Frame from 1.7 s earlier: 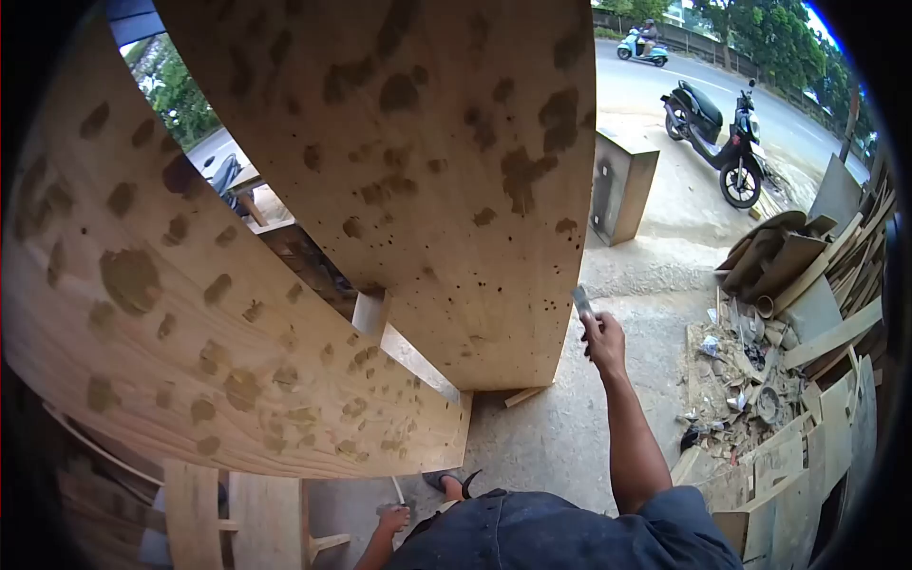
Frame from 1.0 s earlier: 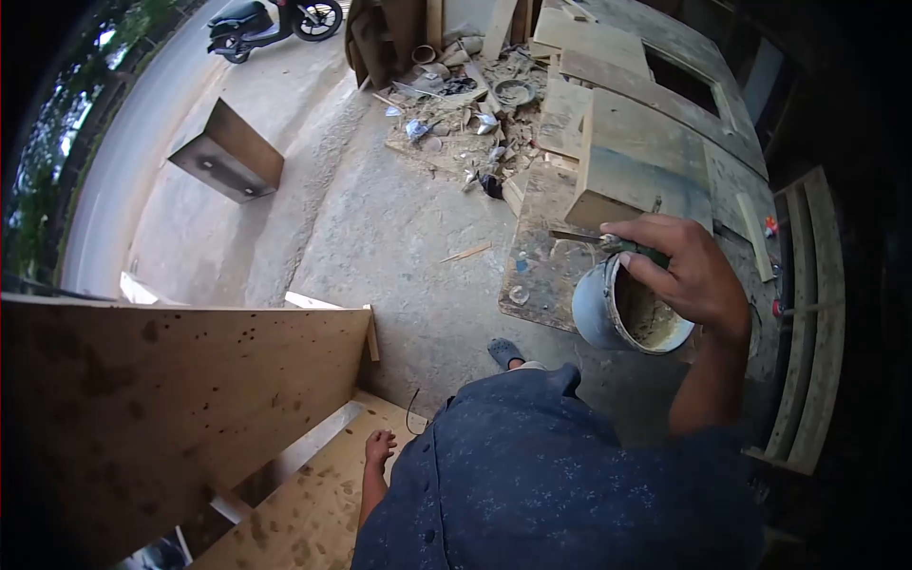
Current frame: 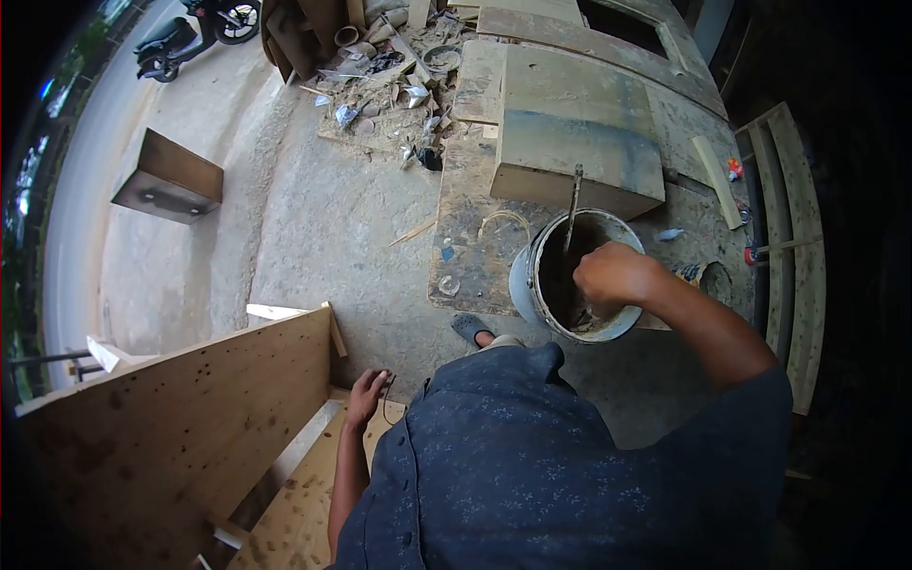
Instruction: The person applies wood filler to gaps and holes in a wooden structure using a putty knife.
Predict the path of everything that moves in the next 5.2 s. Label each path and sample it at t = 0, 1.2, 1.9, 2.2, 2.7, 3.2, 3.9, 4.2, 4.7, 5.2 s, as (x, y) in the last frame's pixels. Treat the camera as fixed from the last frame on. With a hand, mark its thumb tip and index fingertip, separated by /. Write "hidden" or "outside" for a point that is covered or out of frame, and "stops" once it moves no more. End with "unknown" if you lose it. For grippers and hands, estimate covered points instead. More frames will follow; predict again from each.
putty knife with dark handle: (584, 311) (548, 256) (453, 263) (215, 389) (135, 391) (136, 404) (141, 387) (151, 380) (145, 353) (156, 360)
bucket of wood filler: (577, 278) (476, 270) (352, 358) stops
left hand: (384, 373)/(388, 372) (467, 206)/(459, 197) (365, 329)/(380, 345) (369, 474)/(371, 470) (453, 505)/(456, 502) (424, 500)/(428, 496) (430, 499)/(435, 495) (430, 499)/(434, 496) (428, 500)/(431, 497) (416, 499)/(420, 495)
right hand: (601, 301)/(600, 293) (571, 268)/(563, 259) (458, 232)/(426, 221) (213, 387)/(198, 377) (149, 389)/(129, 395) (155, 411)/(133, 406) (157, 395)/(138, 389) (164, 391)/(147, 372) (153, 352)/(148, 342) (160, 368)/(162, 358)

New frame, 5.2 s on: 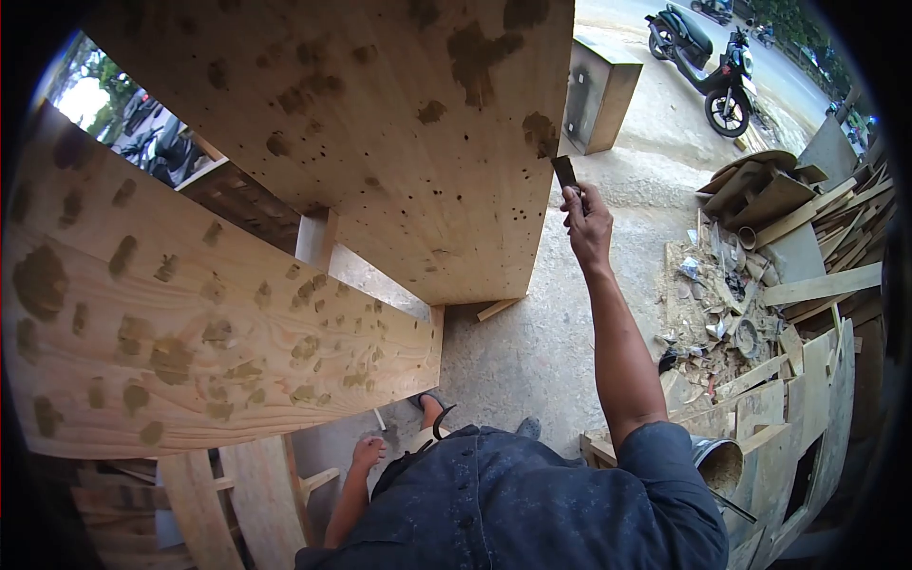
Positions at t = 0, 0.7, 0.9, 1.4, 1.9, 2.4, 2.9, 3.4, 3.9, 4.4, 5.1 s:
putty knife with dark handle: (569, 181) (557, 165) (558, 183) (558, 165) (532, 152) (526, 175) (488, 146) (489, 167) (482, 169) (489, 160) (499, 223)
right hand: (565, 188)/(567, 186) (555, 174)/(554, 174) (554, 189)/(553, 190) (555, 175)/(555, 176) (527, 156)/(530, 167) (523, 169)/(522, 192) (483, 148)/(487, 170) (484, 169)/(492, 190) (480, 178)/(493, 188) (483, 163)/(490, 184) (498, 225)/(503, 244)

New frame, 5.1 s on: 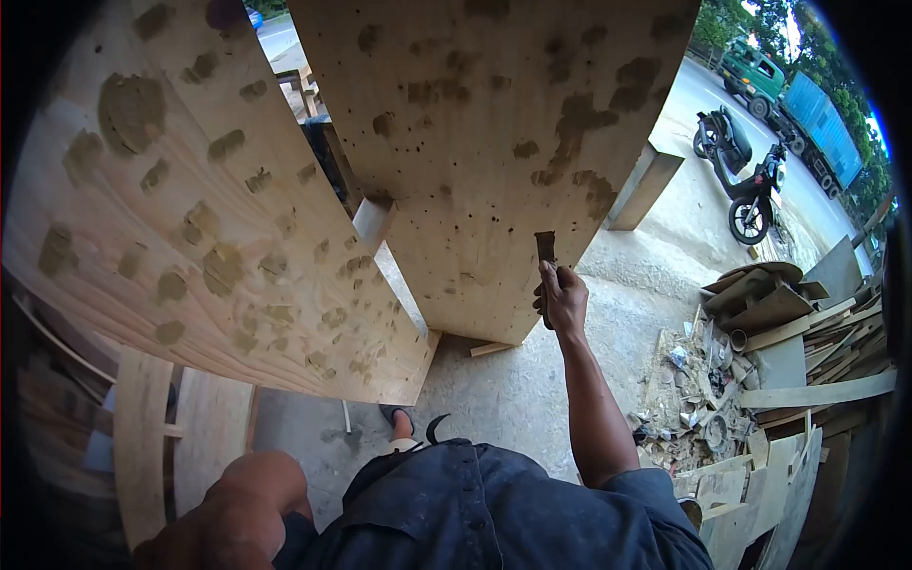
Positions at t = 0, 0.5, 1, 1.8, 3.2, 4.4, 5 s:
putty knife with dark handle: (546, 259) (538, 269) (509, 229) (513, 240) (505, 226) (542, 221) (571, 259)
right hand: (545, 261)/(543, 279) (536, 275)/(540, 291) (516, 239)/(528, 243) (518, 251)/(528, 256) (510, 235)/(520, 242) (546, 230)/(553, 236) (572, 265)/(580, 278)

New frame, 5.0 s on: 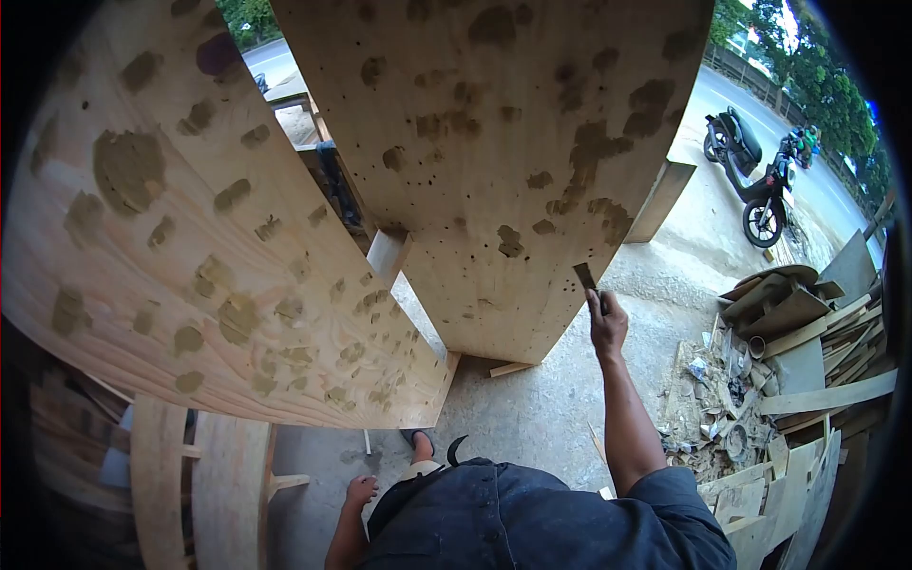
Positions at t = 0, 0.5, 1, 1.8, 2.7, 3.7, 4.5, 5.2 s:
putty knife with dark handle: (589, 285) (606, 277) (590, 265) (597, 270) (594, 289) (614, 120) (611, 127) (606, 122)
right hand: (589, 292)/(597, 304) (606, 284)/(613, 299) (589, 272)/(586, 291) (598, 277)/(602, 295) (593, 294)/(589, 318) (625, 161)/(621, 120) (617, 164)/(615, 126) (605, 154)/(606, 123)

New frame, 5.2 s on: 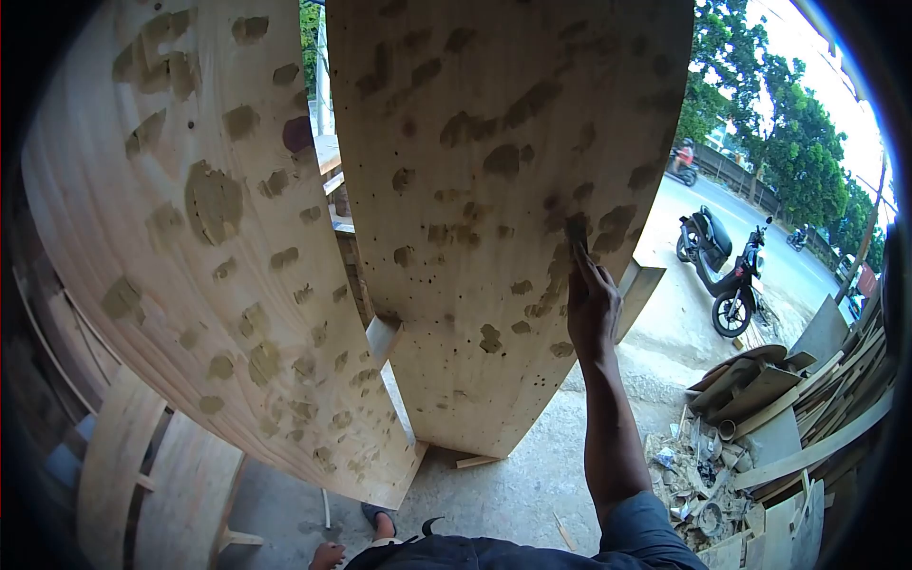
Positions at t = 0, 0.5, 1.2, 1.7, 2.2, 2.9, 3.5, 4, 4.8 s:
putty knife with dark handle: (579, 242) (553, 250) (447, 474) (472, 462) (395, 352) (395, 343) (400, 345) (389, 304) (440, 306)
left hand: (343, 545)/(342, 551) (340, 547)/(339, 551) (334, 552)/(334, 560) (344, 529)/(343, 534) (314, 566)/outside (323, 554)/(323, 560) (330, 565)/outside stops
right hand: (576, 268)/(579, 243) (555, 272)/(555, 244) (452, 490)/(445, 478) (479, 470)/(468, 457) (392, 347)/(386, 329) (400, 344)/(391, 331) (407, 342)/(403, 357) (399, 300)/(394, 318) (450, 318)/(456, 305)

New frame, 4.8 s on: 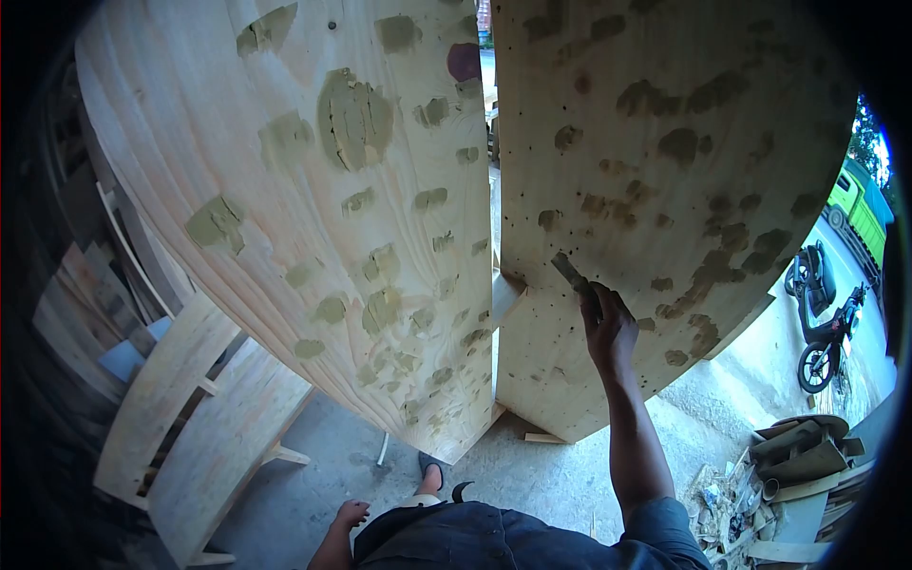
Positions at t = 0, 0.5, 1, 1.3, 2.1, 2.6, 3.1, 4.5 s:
putty knife with dark handle: (577, 282) (583, 278) (580, 275) (580, 274) (579, 271) (571, 273) (592, 313) (582, 290)
left hand: (369, 503)/(368, 507) (383, 486)/(382, 491) (386, 485)/(385, 490) (384, 486)/(382, 491) (385, 487)/(383, 492) (461, 451)/(458, 447) (546, 259)/(556, 269) (310, 455)/(310, 463)
right hand: (584, 297)/(593, 285) (585, 295)/(596, 288) (582, 291)/(593, 283) (584, 290)/(594, 283) (583, 289)/(592, 282) (572, 293)/(581, 291) (594, 333)/(605, 328) (574, 301)/(585, 307)

